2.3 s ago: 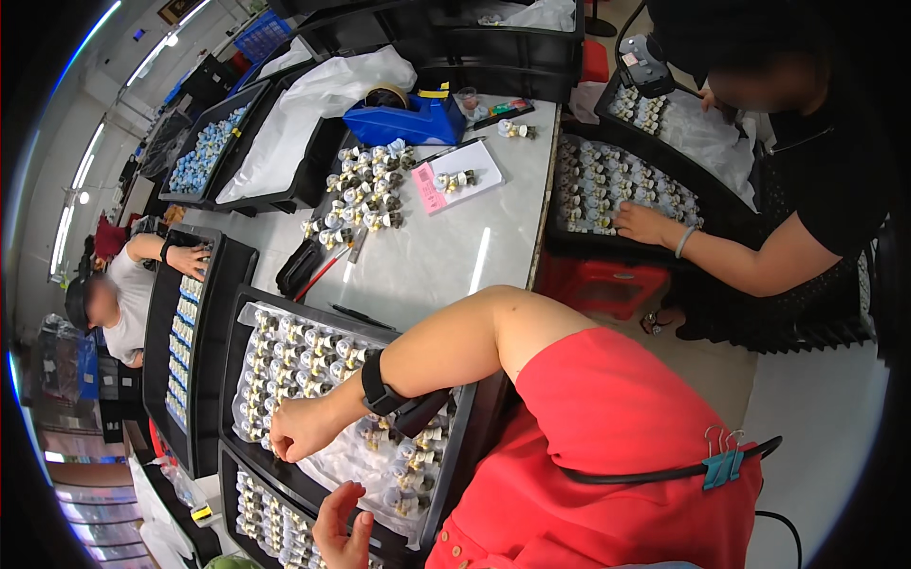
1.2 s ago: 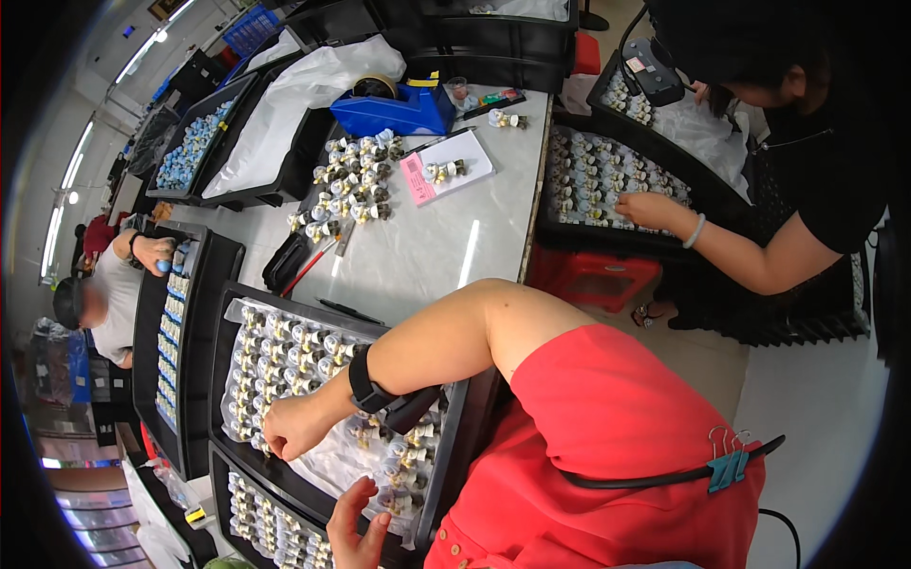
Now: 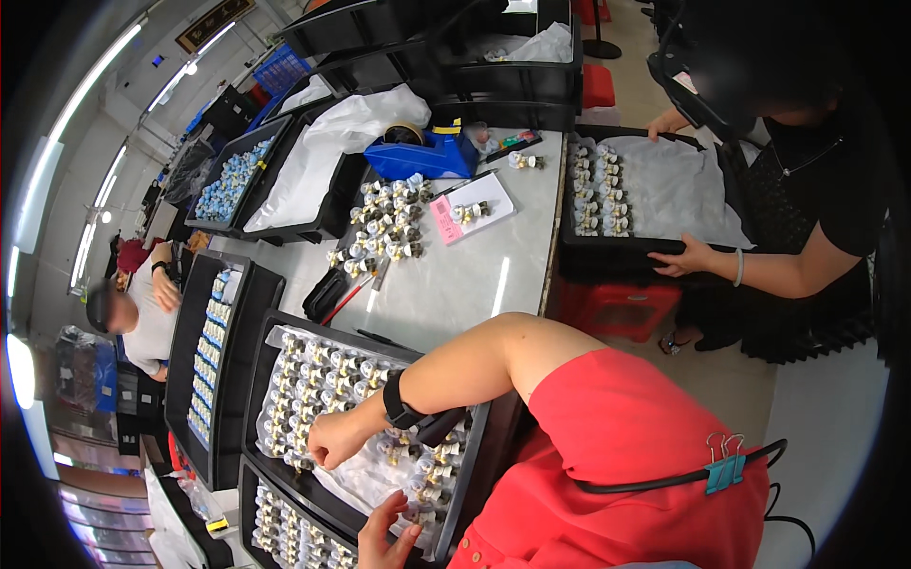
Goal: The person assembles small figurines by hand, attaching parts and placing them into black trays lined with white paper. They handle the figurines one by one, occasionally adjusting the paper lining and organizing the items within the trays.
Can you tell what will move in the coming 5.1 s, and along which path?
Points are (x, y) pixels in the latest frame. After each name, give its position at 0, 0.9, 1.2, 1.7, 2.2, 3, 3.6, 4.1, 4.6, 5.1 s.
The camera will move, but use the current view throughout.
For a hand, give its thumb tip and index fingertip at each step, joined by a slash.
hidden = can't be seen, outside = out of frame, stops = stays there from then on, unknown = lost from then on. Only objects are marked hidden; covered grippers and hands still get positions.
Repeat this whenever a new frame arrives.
right hand: (329, 466)/(326, 464) (335, 475)/(331, 472) (337, 479)/(331, 475) (340, 482)/(336, 478) (346, 482)/(341, 477) (349, 486)/(343, 480) stops

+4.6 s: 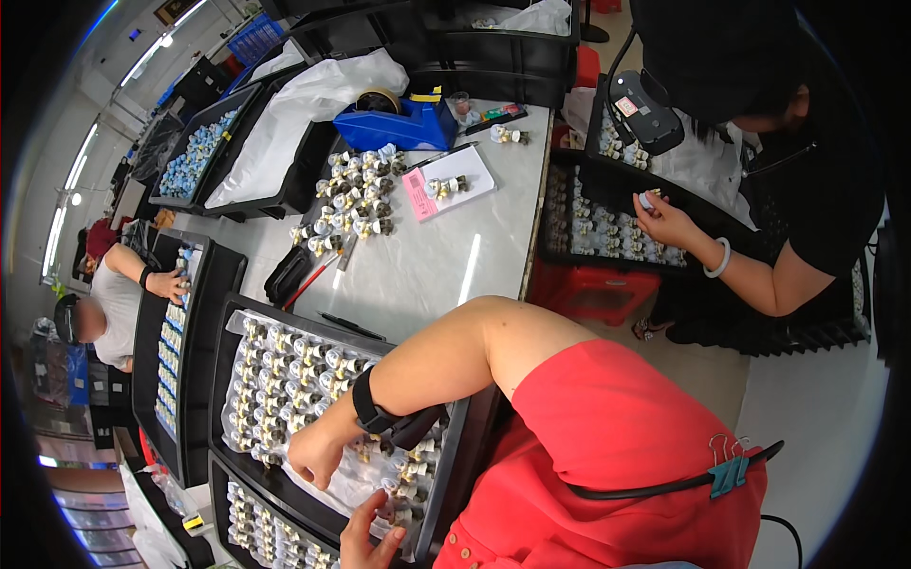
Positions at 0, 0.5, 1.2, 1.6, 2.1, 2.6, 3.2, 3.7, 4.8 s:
left hand: (401, 529)/(382, 496) (399, 527)/(381, 494) (405, 530)/(383, 496) (403, 527)/(382, 493) (399, 524)/(380, 491) (378, 523)/(357, 488) (366, 509)/(345, 478) (374, 517)/(351, 486) (385, 527)/(359, 492)
right hand: (324, 487)/(317, 478) (322, 485)/(316, 475) (351, 454)/(320, 436) (399, 387)/(386, 379) (397, 382)/(387, 376) (396, 389)/(390, 385) (396, 388)/(391, 381) (528, 177)/(524, 151) (514, 176)/(507, 170)

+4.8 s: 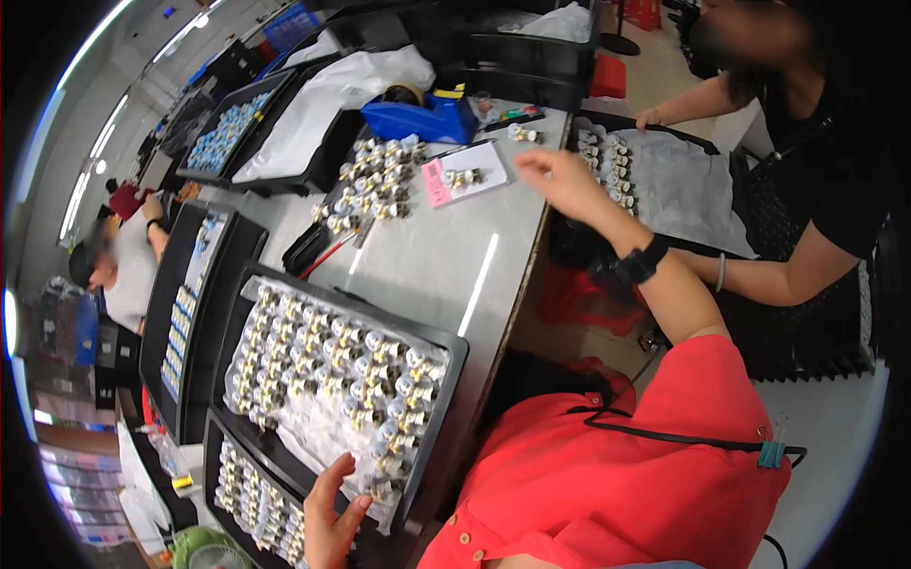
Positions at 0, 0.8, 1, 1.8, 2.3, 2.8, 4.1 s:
small white and gold figurine: (300, 384) (300, 384) (300, 384) (276, 412) (259, 432) (270, 457) (272, 458)
left hand: (365, 495)/(345, 458) outside outside (292, 471)/(283, 457) (277, 458)/(265, 442) (268, 461)/(259, 439) (265, 465)/(266, 445)
right hand: (525, 172)/(519, 166) (229, 408)/(227, 395) (244, 409)/(238, 395) (318, 383)/(306, 384) (291, 436)/(232, 412) (304, 456)/(243, 443) (306, 454)/(242, 436)

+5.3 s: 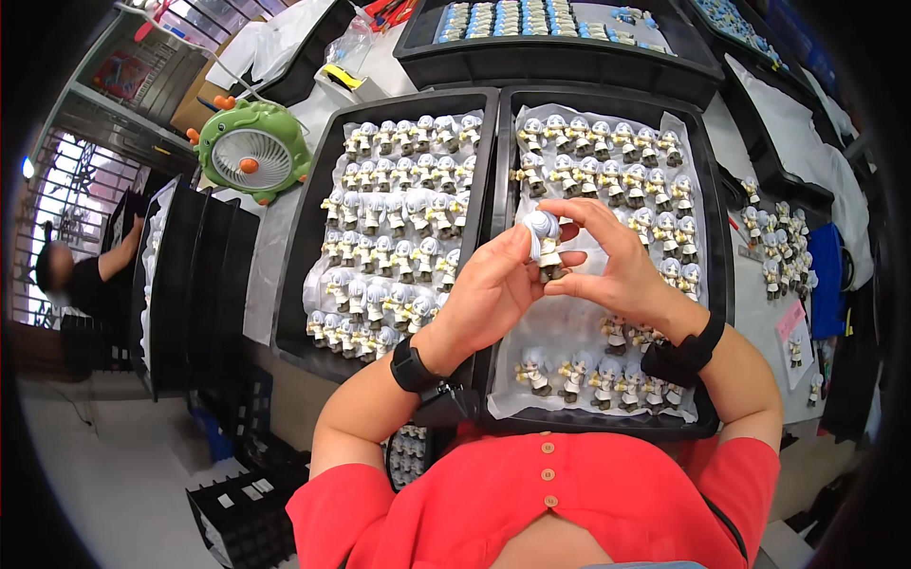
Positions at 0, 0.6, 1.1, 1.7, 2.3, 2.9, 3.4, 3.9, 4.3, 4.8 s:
small white and gold figurine: (544, 245) (369, 231) (329, 270) hidden hidden hidden hidden hidden hidden hidden
left hand: (520, 224)/(561, 214) (382, 251)/(374, 211) (330, 282)/(326, 258) (351, 311)/(354, 259) (359, 313)/(373, 263) (396, 332)/(403, 262) (417, 333)/(434, 281) (345, 324)/(316, 276) (308, 341)/(296, 322) (309, 339)/(292, 320)
right hand: (553, 290)/(548, 207) (584, 241)/(578, 165) (581, 235)/(570, 184) (581, 233)/(570, 197) (581, 231)/(571, 206) (583, 237)/(572, 215) (573, 245)/(563, 222) (576, 242)/(565, 220) (572, 245)/(563, 224) (612, 245)/(603, 216)

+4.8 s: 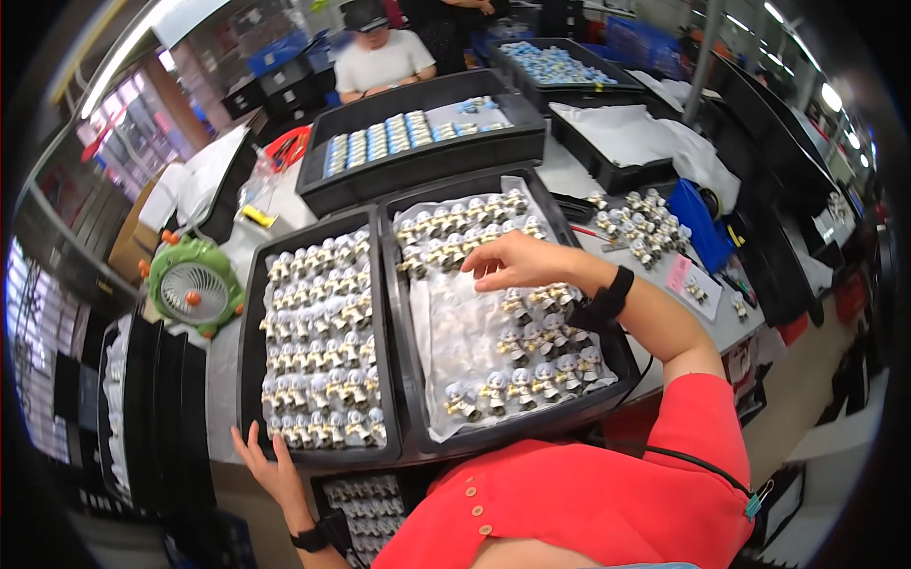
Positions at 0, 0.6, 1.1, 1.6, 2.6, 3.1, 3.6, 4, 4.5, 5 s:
translucent white liner sheet: (643, 142) (641, 138) (686, 125) (620, 102) (328, 238) (334, 312) (352, 389) (378, 392) (382, 382) (385, 389)
left hand: (272, 440)/(255, 426) (307, 401)/(283, 383) (318, 374)/(299, 351) (442, 287)/(363, 191) (118, 210)/(117, 203) (165, 302)/(162, 300) (212, 422)/(214, 417) (232, 405)/(219, 363) (312, 319)/(299, 301) (289, 346)/(278, 335)
right hand: (480, 287)/(469, 271) (684, 174)/(686, 164) (678, 112)/(686, 93) (551, 117)/(519, 40) (508, 65)/(508, 54) (445, 133)/(443, 89) (435, 276)/(429, 253) (433, 274)/(405, 247) (435, 293)/(409, 250) (446, 271)/(426, 240)

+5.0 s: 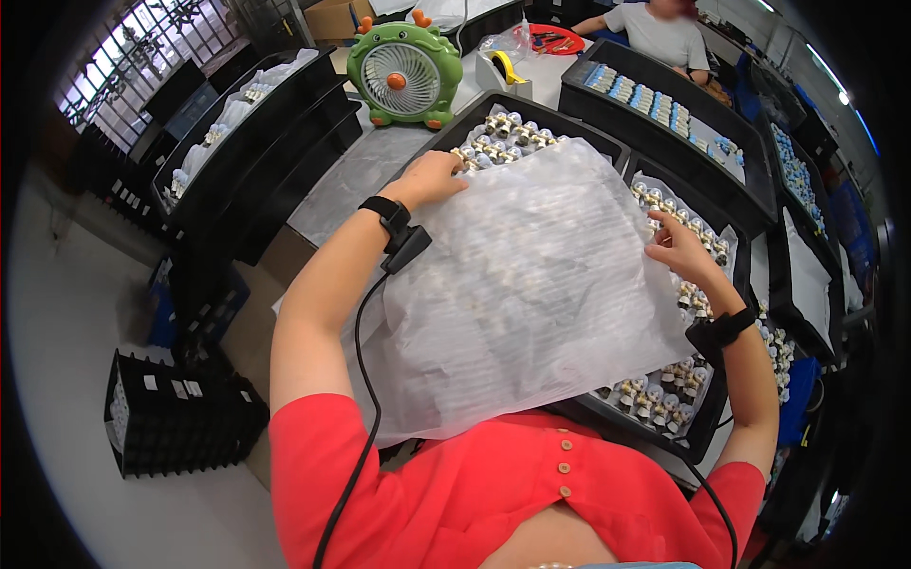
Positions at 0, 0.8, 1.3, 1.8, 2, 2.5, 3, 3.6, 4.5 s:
translucent white liner sheet: (512, 292) (506, 280) (500, 261) (509, 262) (514, 268) (493, 275) (491, 278) (471, 270) (533, 222)
left hand: (465, 187)/(459, 170) (413, 182)/(411, 180) (432, 181)/(441, 139) (462, 174)/(470, 145) (457, 171)/(463, 146) (418, 183)/(419, 155) (397, 197)/(394, 174) (369, 184)/(372, 177) (326, 178)/(329, 174)
right hand: (650, 252)/(650, 214) (656, 225)/(646, 188) (629, 185)/(612, 156) (627, 195)/(629, 158) (649, 211)/(659, 179) (666, 244)/(677, 215) (643, 305)/(642, 255) (637, 305)/(619, 284) (668, 51)/(670, 42)

